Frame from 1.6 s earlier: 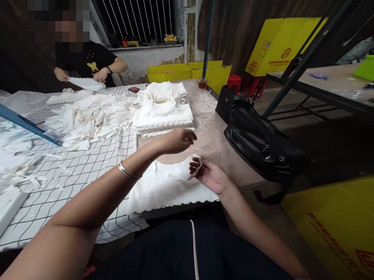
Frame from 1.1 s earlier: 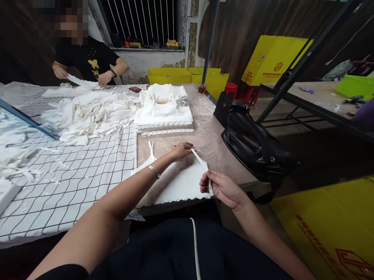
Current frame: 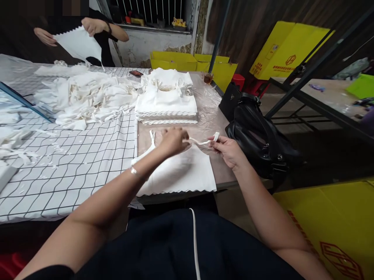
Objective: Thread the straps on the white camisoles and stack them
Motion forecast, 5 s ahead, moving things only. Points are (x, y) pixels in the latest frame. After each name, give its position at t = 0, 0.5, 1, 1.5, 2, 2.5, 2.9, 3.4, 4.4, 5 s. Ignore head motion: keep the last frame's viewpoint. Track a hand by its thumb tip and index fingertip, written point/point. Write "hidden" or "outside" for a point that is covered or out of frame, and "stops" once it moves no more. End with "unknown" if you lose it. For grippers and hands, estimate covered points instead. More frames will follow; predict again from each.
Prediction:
white camisole: (178, 171) (172, 173) (171, 175) (171, 175) (171, 176) (170, 176) (171, 172) (171, 175) (160, 59) (164, 98)
left hand: (190, 144)/(188, 141) (190, 165)/(187, 164) (189, 164)/(188, 166) (189, 164)/(187, 167) (190, 164)/(188, 166) (190, 171)/(192, 161) (200, 206)/(203, 180) (138, 171)/(131, 173) unknown
right hand: (207, 142)/(208, 140) (193, 151)/(195, 151) (192, 160)/(194, 162) (192, 161)/(194, 163) (193, 161)/(196, 163) (190, 156)/(194, 154) (195, 126)/(194, 122) (209, 156)/(220, 157) (198, 64)/(204, 61) (193, 104)/(196, 101)

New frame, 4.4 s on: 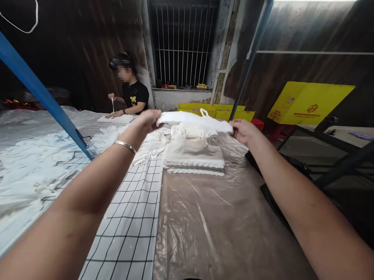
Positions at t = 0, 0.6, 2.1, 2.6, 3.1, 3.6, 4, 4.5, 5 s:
white camisole: (194, 122) (193, 152) (194, 157) stops
white camisole: hidden hidden (100, 135) (191, 278) (206, 243) (212, 248) (214, 256) (241, 198) (225, 218)
right hand: (227, 125)/(233, 123) (219, 155)/(222, 153) (216, 223)/(215, 209) (183, 226)/(183, 196) (213, 208)/(211, 204) (249, 242)/(245, 236) (225, 229)/(226, 214) (261, 185)/(258, 171) (250, 194)/(254, 190)

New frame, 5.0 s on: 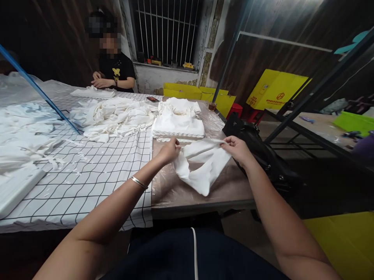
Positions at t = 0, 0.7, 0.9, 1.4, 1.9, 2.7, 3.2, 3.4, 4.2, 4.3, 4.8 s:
white camisole: (202, 163) (191, 170) (191, 172) (191, 174) (188, 159) (187, 172) (186, 170) (175, 162) (190, 172) stops
left hand: (180, 147)/(180, 146) (180, 176)/(179, 177) (180, 174)/(177, 176) (177, 169)/(176, 171) (157, 150)/(162, 151) (150, 183)/(154, 181) (144, 174)/(148, 171) (140, 138)/(144, 133) (167, 194)/(167, 188) (162, 192)/(161, 184) (162, 194)/(160, 185)
right hand: (219, 145)/(222, 144) (208, 162)/(212, 162) (211, 161)/(214, 161) (206, 156)/(210, 153) (221, 152)/(217, 151) (222, 184)/(220, 181) (223, 185)/(221, 182) (205, 175)/(206, 170) (221, 185)/(226, 187) (218, 182)/(224, 182) (218, 181)/(219, 183)

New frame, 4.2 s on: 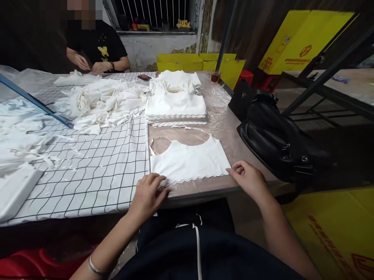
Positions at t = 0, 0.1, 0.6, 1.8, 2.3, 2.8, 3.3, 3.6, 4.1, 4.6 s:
white camisole: (189, 161) (189, 163) (189, 163) (199, 65) (191, 171) (186, 176) (186, 176) (186, 176) (176, 174) (175, 170)
left hand: (167, 184)/(166, 178) (161, 183)/(159, 174) (163, 184)/(160, 175) (135, 23)/(142, 42) (160, 194)/(165, 193) (147, 188)/(153, 187) (76, 172)/(86, 164) (38, 173)/(50, 176) (173, 177)/(173, 164) (189, 194)/(186, 170)
right hand: (227, 170)/(232, 172) (223, 166)/(230, 166) (223, 165)/(225, 168) (259, 49)/(266, 52) (237, 166)/(238, 167) (232, 173)/(232, 169) (209, 166)/(212, 166) (140, 166)/(152, 165) (164, 143)/(172, 143) (164, 112)/(164, 114)

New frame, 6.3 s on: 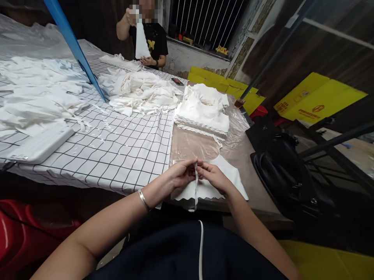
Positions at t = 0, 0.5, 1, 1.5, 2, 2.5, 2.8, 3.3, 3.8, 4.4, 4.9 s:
white camisole: (209, 180) (202, 176) (197, 179) (196, 177) (198, 178) (200, 177) (199, 179) (198, 179) (197, 175) (195, 173) (194, 173)
left hand: (198, 160)/(200, 162) (190, 155)/(200, 165) (197, 128)/(203, 134) (195, 155)/(194, 160) (191, 156)/(191, 161) (189, 171)/(188, 169) (192, 168)/(190, 172) (191, 168)/(188, 174) (197, 207)/(199, 185) (179, 200)/(183, 178) (228, 208)/(233, 189)
right hand: (196, 167)/(195, 171) (216, 184)/(212, 192) (199, 171)/(198, 176) (193, 150)/(195, 153) (193, 156)/(193, 155) (194, 157)/(196, 158) (195, 163)/(198, 165) (195, 165)/(196, 167) (188, 139)/(188, 138) (206, 149)/(204, 149) (214, 145)/(211, 144)

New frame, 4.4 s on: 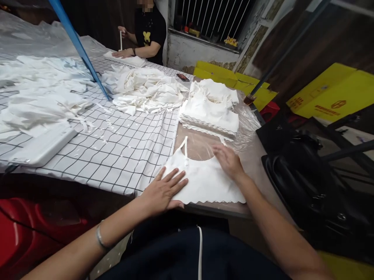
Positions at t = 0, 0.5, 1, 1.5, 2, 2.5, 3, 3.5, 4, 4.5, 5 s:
left hand: (184, 207)/(188, 182) (237, 217)/(242, 196) (233, 161)/(239, 165) (235, 164)/(238, 166) (229, 152)/(234, 155) (235, 156)/(240, 155) (228, 152)/(233, 151) (216, 176)/(214, 172) (227, 171)/(228, 174) (216, 173)/(214, 170) (219, 174)/(215, 175)
right hand: (213, 152)/(211, 151) (221, 147)/(218, 145) (236, 184)/(241, 181) (235, 168)/(227, 170) (250, 204)/(241, 207) (235, 176)/(227, 175) (246, 208)/(239, 207) (239, 168)/(237, 166) (233, 172)/(231, 168) (235, 163)/(236, 162) (226, 168)/(226, 165)

